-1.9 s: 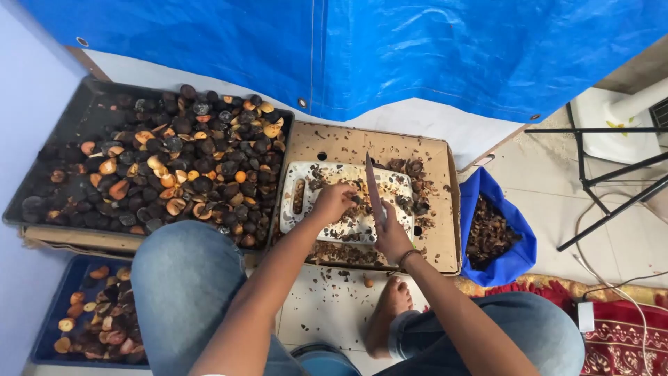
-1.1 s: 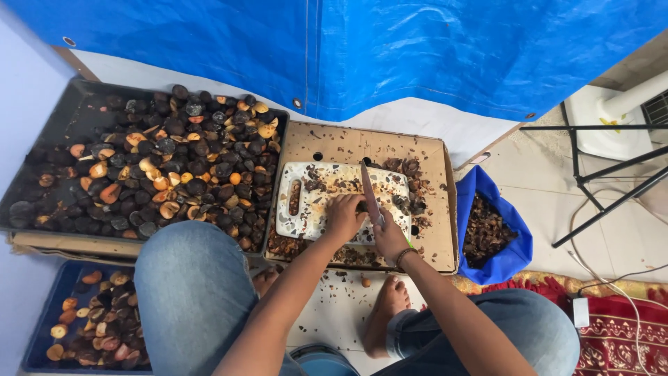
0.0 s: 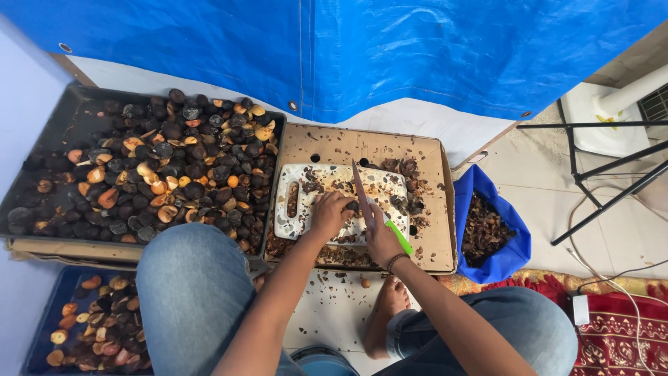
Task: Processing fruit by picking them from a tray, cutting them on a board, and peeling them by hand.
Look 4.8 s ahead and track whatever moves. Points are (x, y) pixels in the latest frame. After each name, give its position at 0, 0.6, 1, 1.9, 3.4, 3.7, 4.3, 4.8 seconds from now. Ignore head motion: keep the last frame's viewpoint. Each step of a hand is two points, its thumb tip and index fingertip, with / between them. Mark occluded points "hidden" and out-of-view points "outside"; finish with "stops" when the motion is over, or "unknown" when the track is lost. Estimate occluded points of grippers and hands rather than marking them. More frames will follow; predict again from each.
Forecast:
large pink-bladed knife: (365, 207) (362, 207) (362, 207) (360, 206) (371, 193) (369, 199) (358, 198) (356, 197)
dark-skinned fruit: (353, 207) (352, 207) (352, 207) (352, 208) (336, 191) (151, 172) (115, 318) hidden
left hand: (352, 210)/(351, 199) (351, 210)/(348, 202) (352, 210)/(347, 203) (352, 211)/(350, 212) (333, 201)/(344, 190) (161, 179)/(155, 163) (123, 317)/(114, 311) (115, 273)/(90, 266)
right hand: (371, 228)/(372, 207) (368, 229)/(369, 211) (366, 228)/(372, 234) (363, 228)/(366, 231) (377, 211)/(384, 214) (370, 216)/(379, 215) (358, 216)/(372, 216) (358, 218)/(370, 215)

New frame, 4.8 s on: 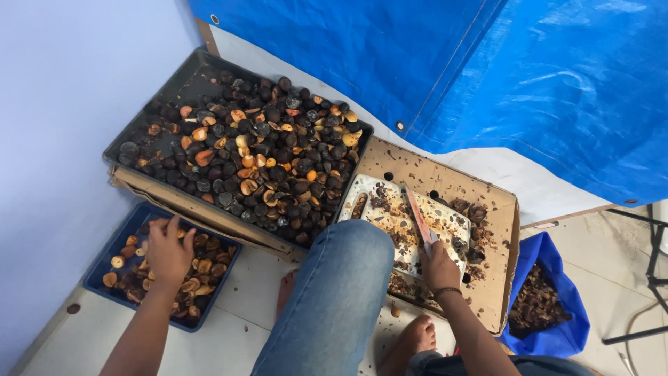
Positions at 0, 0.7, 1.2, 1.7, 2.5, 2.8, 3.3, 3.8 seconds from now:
large pink-bladed knife: (424, 231) (429, 233) (433, 238) (446, 246) (456, 246) (445, 243) (442, 243) (430, 236)
dark-skinned fruit: hidden (267, 184) (273, 181) (397, 180) (416, 232) stops
left hand: (193, 230)/(177, 217) (275, 192)/(276, 186) (275, 176)/(280, 170) (394, 187)/(401, 175) (421, 242)/(414, 227) (419, 237)/(419, 227) (417, 240)/(419, 232) (414, 240)/(412, 232)
right hand: (420, 252)/(432, 253) (423, 253)/(435, 255) (425, 257)/(437, 258) (437, 262)/(444, 263) (440, 261)/(441, 266) (432, 262)/(434, 261) (430, 266)/(435, 252) (422, 260)/(425, 266)

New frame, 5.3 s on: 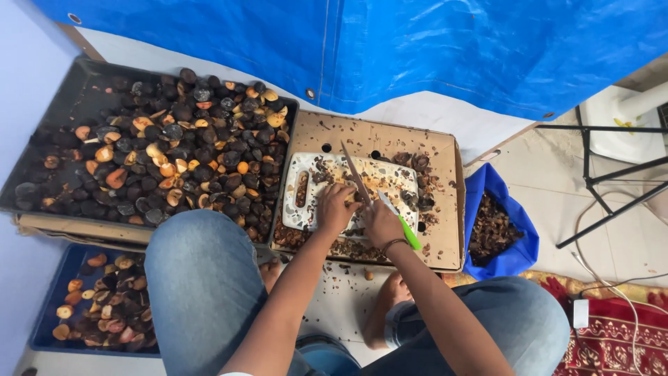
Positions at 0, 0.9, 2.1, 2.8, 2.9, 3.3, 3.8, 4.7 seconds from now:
large pink-bladed knife: (362, 190) (393, 217) stops
small green-handled knife: (401, 220) (410, 207) (469, 185) (463, 191) (459, 193) (457, 191) (481, 202) (458, 189)
dark-skinned fruit: (356, 197) (354, 143) (388, 149) (388, 155) (389, 154) (390, 152) (384, 148) (392, 156)
left hand: (359, 202)/(353, 190) (364, 147)/(363, 138) (391, 148)/(395, 135) (392, 150)/(395, 145) (392, 151)/(395, 145) (392, 154)/(397, 137) (388, 157)/(391, 127) (393, 154)/(393, 141)
right hand: (367, 210)/(375, 214) (394, 219)/(394, 209) (413, 158)/(395, 141) (408, 160)/(401, 158) (408, 158)/(402, 166) (418, 152)/(400, 170) (419, 160)/(405, 149) (403, 161)/(402, 156)

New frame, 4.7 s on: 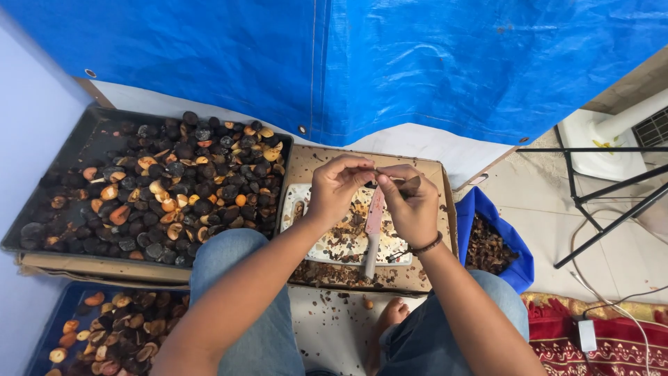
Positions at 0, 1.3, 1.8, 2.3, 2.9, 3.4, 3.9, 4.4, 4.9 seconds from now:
small green-handled knife: (405, 188) (403, 184) (406, 182) (403, 187) (407, 186) (411, 190) (392, 235) (382, 231) (382, 227)
dark-skinned fruit: (374, 174) (379, 165) (381, 167) (380, 170) (367, 157) (349, 161) (342, 185) (342, 176) (142, 190)
left hand: (374, 173)/(374, 161) (383, 172)/(379, 147) (384, 174)/(379, 154) (382, 174)/(377, 156) (368, 161)/(366, 144) (351, 159)/(356, 146) (342, 190)/(348, 183) (339, 184)/(349, 177) (139, 180)/(122, 170)
right hand: (384, 178)/(382, 174) (382, 169)/(385, 159) (381, 172)/(385, 168) (380, 173)/(382, 163) (381, 176)/(382, 172) (400, 195)/(398, 187) (371, 238)/(349, 216) (362, 234)/(358, 233) (360, 224)/(361, 220)

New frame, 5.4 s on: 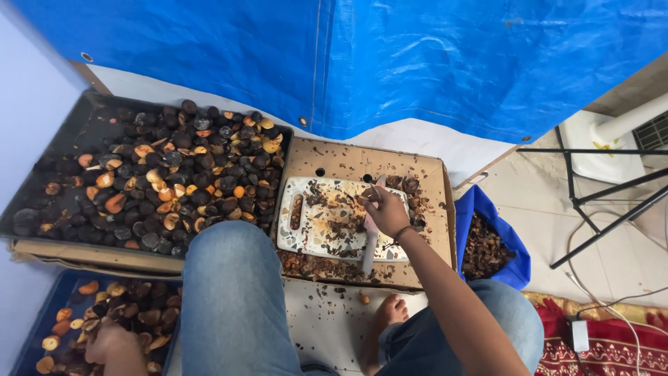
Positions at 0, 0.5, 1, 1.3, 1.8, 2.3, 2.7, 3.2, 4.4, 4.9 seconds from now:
small green-handled knife: (385, 207) (401, 178) (402, 181) (404, 183) (403, 186) (401, 185) (407, 179) (427, 170) (410, 178) (413, 178)
cut fruit half with pale flesh: (366, 194) (376, 165) (386, 155) (386, 152) (385, 155) (381, 161) (384, 169) (381, 170) stops
left hand: (107, 350)/(88, 342) (146, 193)/(118, 179) (369, 159)/(369, 148) (368, 157)/(374, 148) (366, 161)/(372, 153) (365, 166)/(372, 161) (366, 173)/(374, 165) (365, 178)/(374, 160) (370, 174)/(370, 153) (368, 173)/(372, 161)
right hand: (360, 202)/(364, 198) (372, 174)/(378, 162) (377, 162)/(385, 156) (373, 167)/(377, 159) (373, 168)/(374, 153) (368, 175)/(370, 165) (376, 168)/(376, 165) (400, 156)/(401, 152) (377, 175)/(382, 166) (378, 174)/(384, 167)

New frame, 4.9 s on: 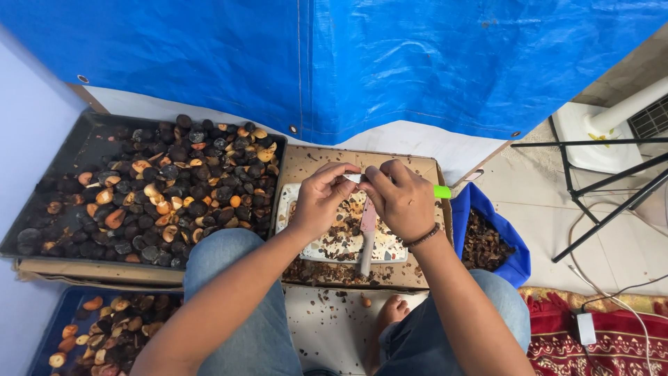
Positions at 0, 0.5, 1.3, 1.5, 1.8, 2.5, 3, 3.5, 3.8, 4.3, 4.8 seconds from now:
small green-handled knife: (398, 185) (402, 191) (398, 184) (398, 187) (396, 187) (389, 189) (388, 190) (386, 191) (387, 188) stops

